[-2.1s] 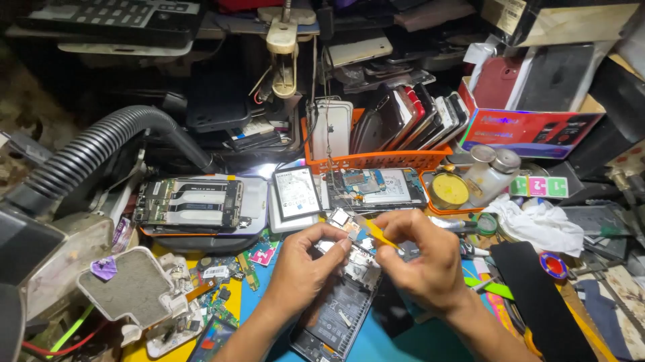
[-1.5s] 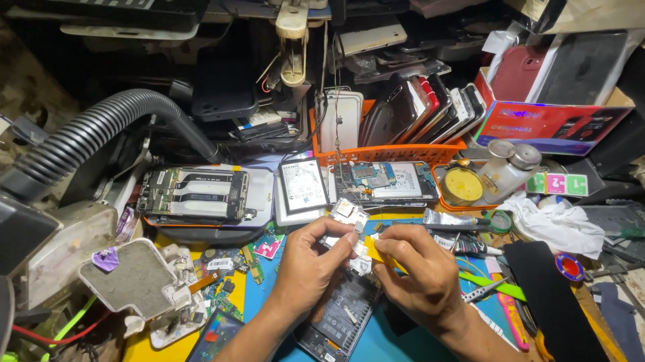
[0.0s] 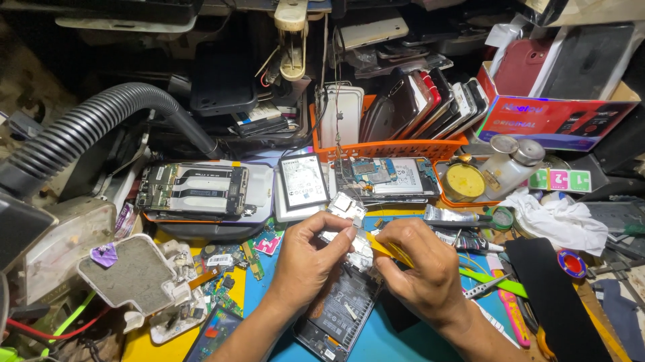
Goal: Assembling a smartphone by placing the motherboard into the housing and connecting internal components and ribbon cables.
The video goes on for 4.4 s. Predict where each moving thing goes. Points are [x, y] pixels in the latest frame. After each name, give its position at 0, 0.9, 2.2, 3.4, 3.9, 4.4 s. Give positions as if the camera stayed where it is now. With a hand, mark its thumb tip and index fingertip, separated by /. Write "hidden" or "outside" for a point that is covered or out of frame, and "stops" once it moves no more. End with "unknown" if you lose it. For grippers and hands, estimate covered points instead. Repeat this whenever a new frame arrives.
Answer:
yellow utility knife: [387, 250] [403, 235] [396, 244] [394, 245] [390, 240] [399, 246]
left hand: [356, 232]/[354, 232] [364, 242]/[367, 241] [351, 226]/[351, 227] [353, 228]/[352, 230] [351, 226]/[347, 232] [362, 243]/[364, 244]
right hand: [384, 248]/[383, 242] [376, 236]/[375, 237] [373, 250]/[374, 229] [367, 252]/[372, 227] [382, 241]/[371, 225] [369, 248]/[378, 229]

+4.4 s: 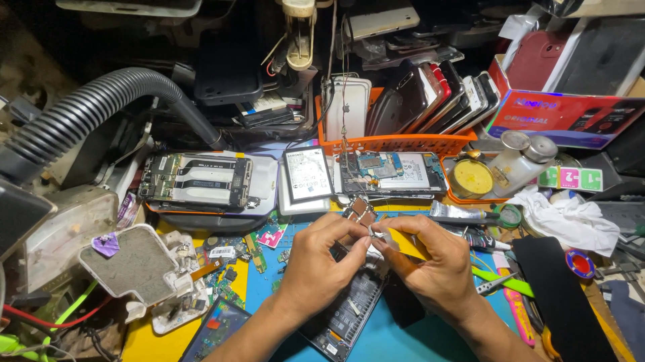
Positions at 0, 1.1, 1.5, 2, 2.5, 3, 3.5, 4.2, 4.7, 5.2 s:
phone motherboard: [359, 221] [362, 224] [360, 222] [361, 221] [361, 222] [361, 221] [358, 217] [279, 169] [276, 168] [319, 181]
yellow utility knife: [405, 242] [414, 237] [411, 241] [414, 238] [416, 235] [422, 229] [431, 222] [345, 180] [335, 193] [391, 191]
left hand: [367, 239]/[369, 240] [371, 243]/[375, 242] [368, 240]/[370, 244] [369, 238]/[373, 241] [370, 239]/[374, 242] [370, 238]/[373, 242] [367, 234]/[370, 239] [272, 174]/[279, 169] [275, 176]/[282, 172] [325, 200]/[332, 201]
right hand: [374, 244]/[384, 225] [382, 239]/[389, 227] [381, 240]/[390, 229] [379, 240]/[387, 228] [384, 238]/[390, 228] [386, 234]/[395, 225] [394, 228]/[404, 220] [338, 191]/[335, 170] [340, 206]/[325, 179] [362, 195]/[363, 183]

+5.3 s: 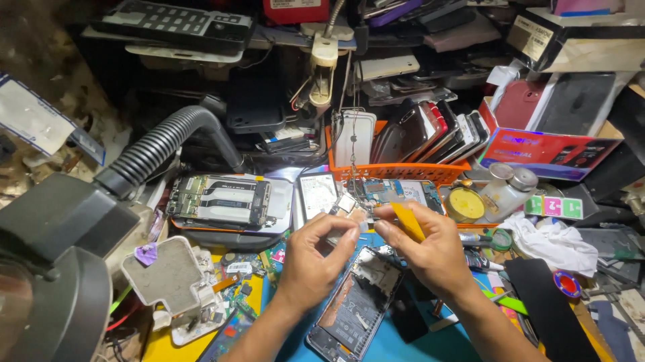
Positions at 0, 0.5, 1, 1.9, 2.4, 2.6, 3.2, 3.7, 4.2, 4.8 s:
phone motherboard: [349, 212] [366, 232] stops
yellow utility knife: [408, 221] [413, 246] [402, 264] [414, 238] [409, 247] [422, 241] [414, 243] [415, 251] [419, 243] [419, 244]
left hand: [355, 233]/[359, 232] [374, 249]/[378, 250] [369, 242]/[372, 246] [371, 248]/[373, 209] [375, 249]/[377, 250] [370, 246]/[373, 247] [374, 249]/[379, 248] stops
right hand: [379, 227]/[377, 217] [386, 252]/[387, 248] [380, 262]/[381, 247] [392, 242]/[392, 243] [383, 247]/[383, 253] [392, 244]/[398, 238] [384, 251]/[390, 245] [383, 254]/[396, 250] [386, 250]/[404, 249] [385, 247]/[406, 254]

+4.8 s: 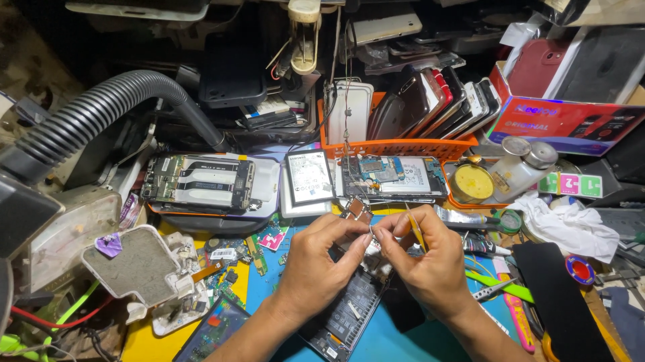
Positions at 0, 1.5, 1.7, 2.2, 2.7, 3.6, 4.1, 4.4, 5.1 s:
yellow utility knife: [416, 230] [418, 230] [420, 229] [426, 225] [422, 233] [421, 224] [428, 225] [408, 245] [399, 246]
left hand: [368, 238]/[369, 232] [362, 234]/[367, 233] [362, 234]/[366, 232] [355, 225]/[361, 224] [355, 226]/[361, 226] [374, 244]/[378, 243] [364, 238]/[362, 200] [362, 237]/[361, 206] [364, 237]/[360, 208]
right hand: [379, 233]/[402, 240] [380, 232]/[403, 239] [382, 231]/[405, 238] [387, 231]/[408, 233] [416, 257]/[428, 247] [382, 239]/[394, 233] [388, 229]/[405, 226] [381, 238]/[386, 230] [374, 242]/[381, 232]

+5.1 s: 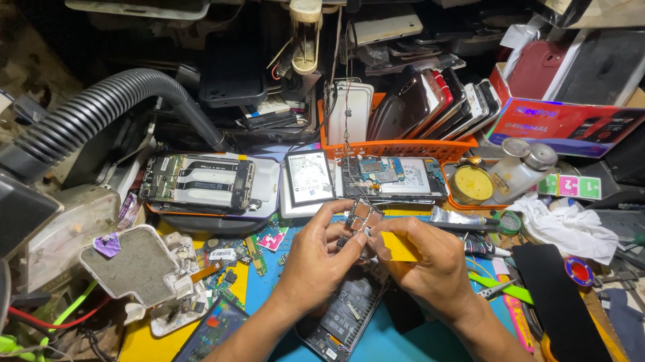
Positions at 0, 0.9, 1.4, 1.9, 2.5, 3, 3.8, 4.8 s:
yellow utility knife: [399, 246] [410, 226] [413, 220] [409, 223] [412, 218] [404, 224] [409, 220] [404, 227]
right hand: [374, 242]/[380, 233] [372, 237]/[384, 207] [375, 232]/[382, 207] [369, 237]/[378, 210] [380, 226]/[379, 217] [369, 235]/[378, 213] [382, 220]/[383, 210] [370, 235]/[387, 210]

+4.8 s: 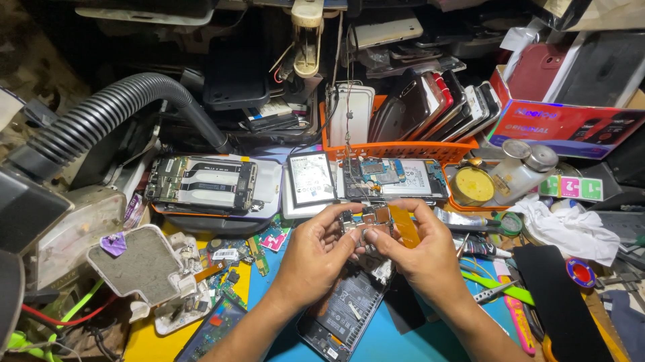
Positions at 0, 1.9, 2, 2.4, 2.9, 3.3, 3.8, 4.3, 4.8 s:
phone motherboard: [367, 224] [370, 223] [372, 224] [376, 225] [371, 224] [377, 241] [396, 210] [388, 216] [395, 210]
yellow utility knife: [404, 226] [472, 266] [472, 266] hidden hidden hidden hidden hidden hidden
open phone housing with battery: [347, 301] [347, 301] [347, 301] [347, 301] [347, 301] [347, 301] [349, 297] [365, 308] [374, 304]
left hand: [359, 232]/[365, 209] [356, 228]/[360, 205] [359, 229]/[362, 206] [362, 231]/[366, 207] [356, 229]/[356, 202] [360, 236]/[361, 206] [365, 276]/[331, 254] [380, 303]/[335, 264] [394, 324]/[347, 265]

